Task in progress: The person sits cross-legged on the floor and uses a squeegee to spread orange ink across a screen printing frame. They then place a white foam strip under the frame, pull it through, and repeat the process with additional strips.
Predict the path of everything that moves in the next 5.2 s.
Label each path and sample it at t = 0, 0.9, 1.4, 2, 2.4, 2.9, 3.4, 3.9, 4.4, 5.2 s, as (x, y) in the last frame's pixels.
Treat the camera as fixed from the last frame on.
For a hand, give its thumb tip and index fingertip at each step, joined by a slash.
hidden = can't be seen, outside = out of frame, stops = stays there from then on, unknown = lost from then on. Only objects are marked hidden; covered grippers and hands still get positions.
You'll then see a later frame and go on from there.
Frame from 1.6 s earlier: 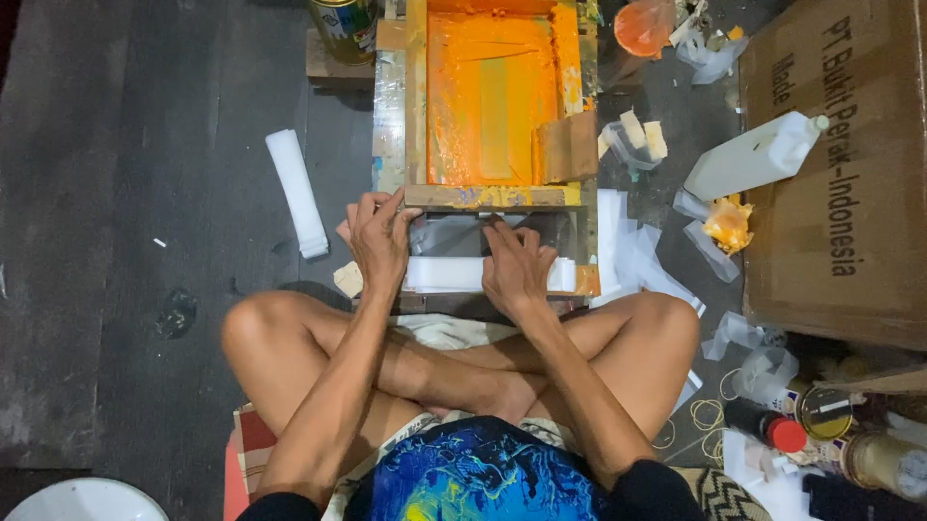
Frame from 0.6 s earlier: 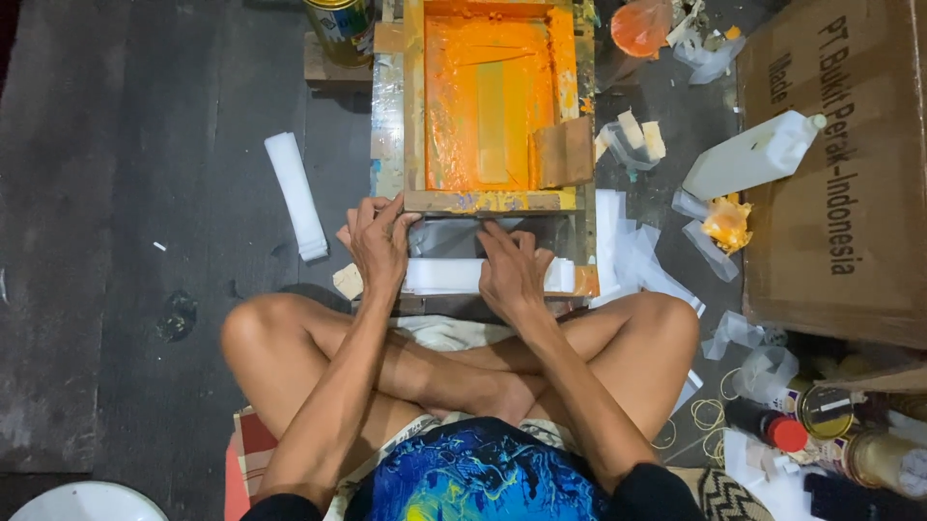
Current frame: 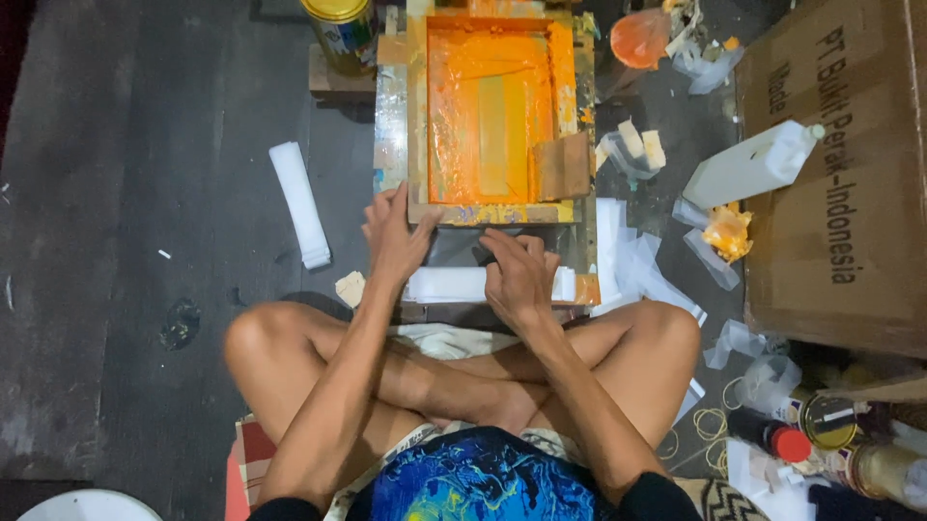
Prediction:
wooden squeegee: (562, 166) (518, 146) (497, 117) (497, 193) (491, 103) (489, 171) (486, 142) (489, 103) (492, 193) (486, 100)
left hand: (444, 205)/(409, 183) (426, 142)/(414, 140) (424, 148)/(414, 145) (420, 145)/(412, 141) stops
right hand: (497, 259)/(482, 244) (523, 164)/(532, 156) (507, 131)/(500, 116) (513, 204)/(497, 188) (509, 114)/(495, 100) (516, 181)/(498, 170) (495, 156)/(493, 139) (505, 113)/(497, 101) (515, 207)/(494, 192) (500, 115)/(490, 102)

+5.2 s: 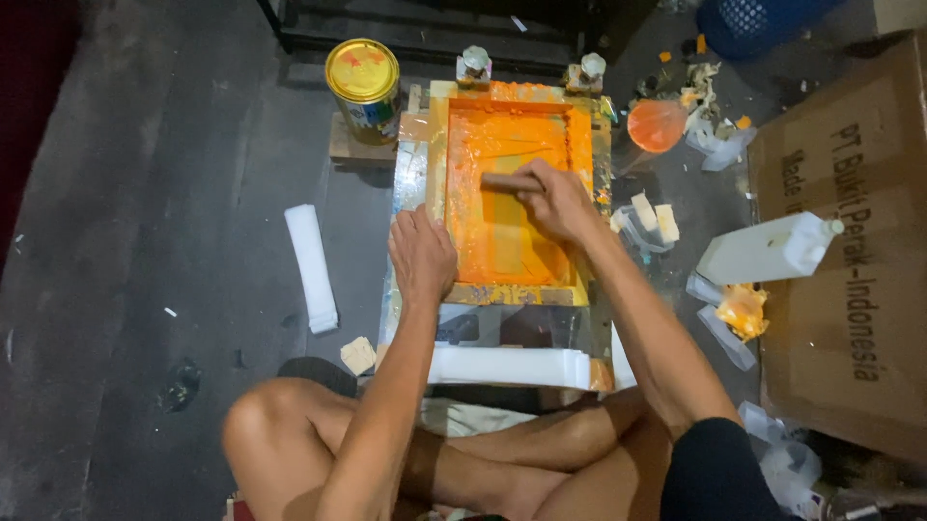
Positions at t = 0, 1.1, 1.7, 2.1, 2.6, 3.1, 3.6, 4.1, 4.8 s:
wooden squeegee: (513, 182) (518, 167) (515, 282) (513, 231) (513, 189) (517, 282) (513, 161) (513, 251) (513, 169)
right hand: (526, 196)/(516, 183) (534, 177)/(526, 166) (543, 294)/(524, 276) (528, 241)/(518, 229) (526, 204)/(516, 184) (544, 293)/(518, 272) (518, 174)/(515, 151) (539, 265)/(523, 244) (526, 181)/(516, 159)

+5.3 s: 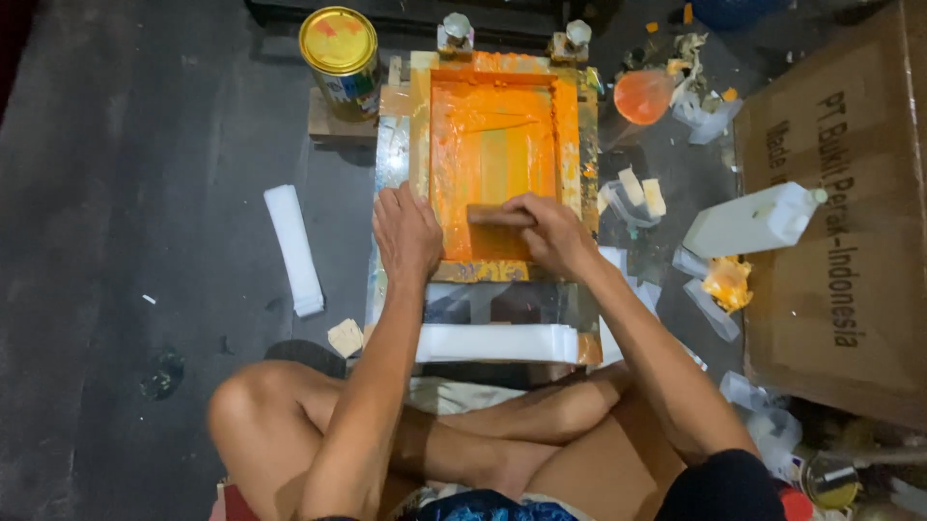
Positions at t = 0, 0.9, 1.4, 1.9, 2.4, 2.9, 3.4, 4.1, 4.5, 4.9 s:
wooden squeegee: (500, 216) (502, 125) (505, 241) (500, 210) (503, 158) (502, 254) (496, 135) (510, 261) (574, 217) (583, 227)
left hand: (422, 195)/(412, 187) (422, 193)/(414, 185) (424, 202)/(413, 192) (424, 199)/(413, 190) (421, 196)/(410, 188) (420, 203)/(411, 195) (418, 193)/(409, 185) (422, 202)/(409, 193) (429, 233)/(419, 221) (462, 300)/(428, 235)
right hand: (525, 228)/(506, 210) (515, 134)/(508, 112) (528, 251)/(512, 234) (513, 213)/(500, 194) (512, 175)/(506, 154) (519, 256)/(505, 240) (506, 141)/(502, 117) (525, 262)/(520, 245) (570, 233)/(586, 228) (579, 244)/(593, 249)

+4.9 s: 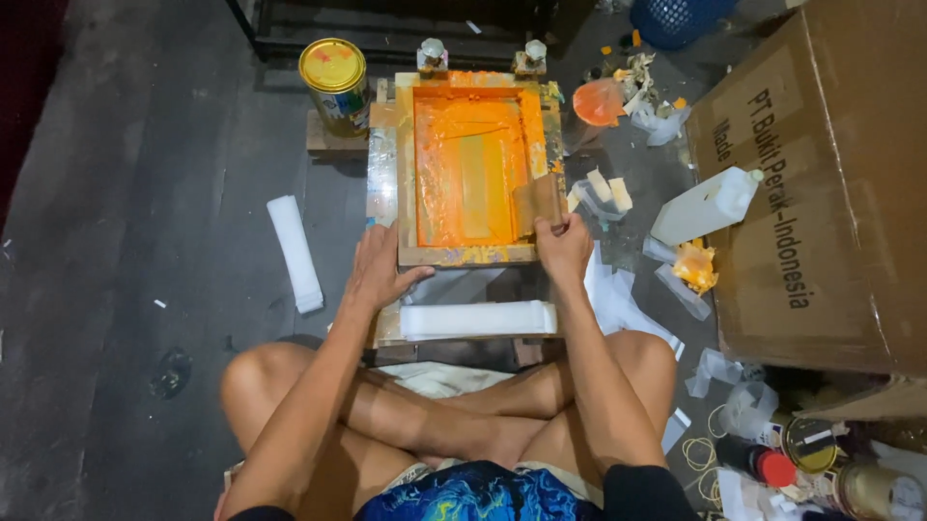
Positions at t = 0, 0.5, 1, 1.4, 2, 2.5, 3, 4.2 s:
wooden screen printing frame with orange ink: (472, 168) (474, 153) (485, 116) (486, 115) (472, 147) (472, 161) stops
translucent white strip: hidden (477, 259) (474, 224) (463, 230) (490, 286) (450, 247) (262, 214) (269, 242)
left hand: (435, 270)/(404, 216) (431, 253)/(403, 210) (420, 172)/(383, 137) (422, 171)/(385, 137) (426, 246)/(392, 203) (393, 250)/(374, 224) (281, 230)/(296, 249) (258, 245)/(244, 242)
right hand: (538, 221)/(552, 226) (548, 248)/(552, 253) (476, 301)/(470, 276) (479, 292)/(480, 283) (521, 260)/(512, 239) (504, 224)/(501, 204) (303, 282)/(302, 249) (287, 249)/(296, 232)

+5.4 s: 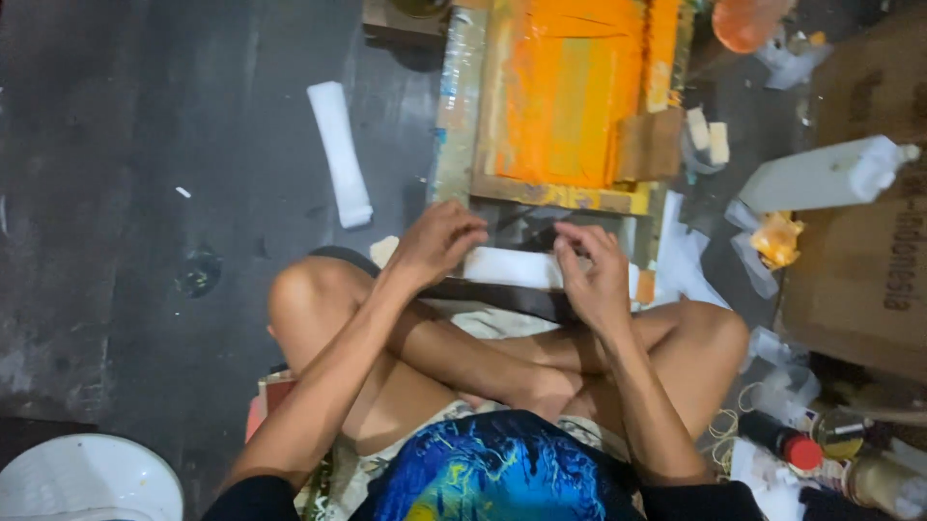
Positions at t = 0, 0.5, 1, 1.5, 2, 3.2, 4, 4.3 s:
wooden screen printing frame with orange ink: (575, 90) (575, 90) (575, 90) (575, 90) (587, 63) (627, 34) stops
translucent white strip: (521, 269) (540, 285) (558, 259) (591, 277) (603, 229) (583, 172) stops
left hand: (484, 238)/(482, 231) (508, 272)/(498, 266) (490, 237)/(491, 232) (496, 216)/(473, 180) (521, 178)/(499, 146) (531, 112)/(524, 70) stops
right hand: (559, 246)/(553, 227) (554, 289)/(561, 266) (627, 279)/(623, 265) (676, 286)/(657, 274) (649, 272)/(643, 244) (566, 244)/(575, 210) stops

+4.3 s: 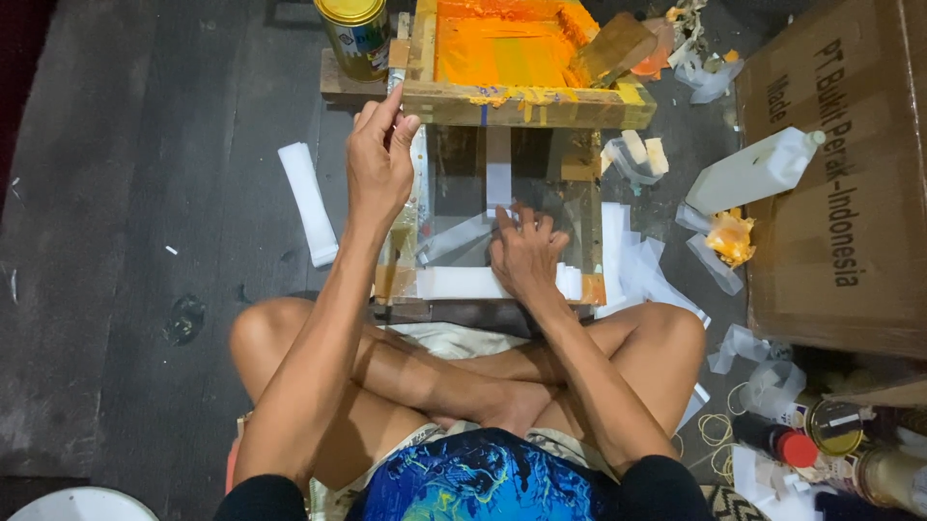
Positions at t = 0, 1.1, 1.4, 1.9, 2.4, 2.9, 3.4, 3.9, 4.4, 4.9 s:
wooden squeegee: (616, 49) (616, 49) (616, 49) (616, 49) (567, 144) (508, 56) (482, 90) (491, 149) (486, 48) (483, 142)
wooden screen printing frame with orange ink: (516, 52) (514, 57) (505, 79) (496, 111) stops
translucent white strip: (498, 171) (500, 171) (500, 191) hidden hidden hidden hidden hidden hidden hidden
left hand: (417, 118)/(404, 84) (416, 123)/(406, 90) (417, 169)/(406, 138) (419, 220)/(415, 198) (456, 153)/(413, 143) (436, 121)/(414, 112) (421, 119)/(412, 118) (422, 129)/(413, 119) stops
right hand: (500, 240)/(499, 206) (504, 233)/(502, 215) (504, 239)/(496, 228) (507, 235)/(497, 223) (565, 170)/(604, 152) (515, 88)/(518, 77) (500, 130)/(482, 122) (511, 184)/(488, 169) (501, 76)/(494, 64) (507, 186)/(499, 167)

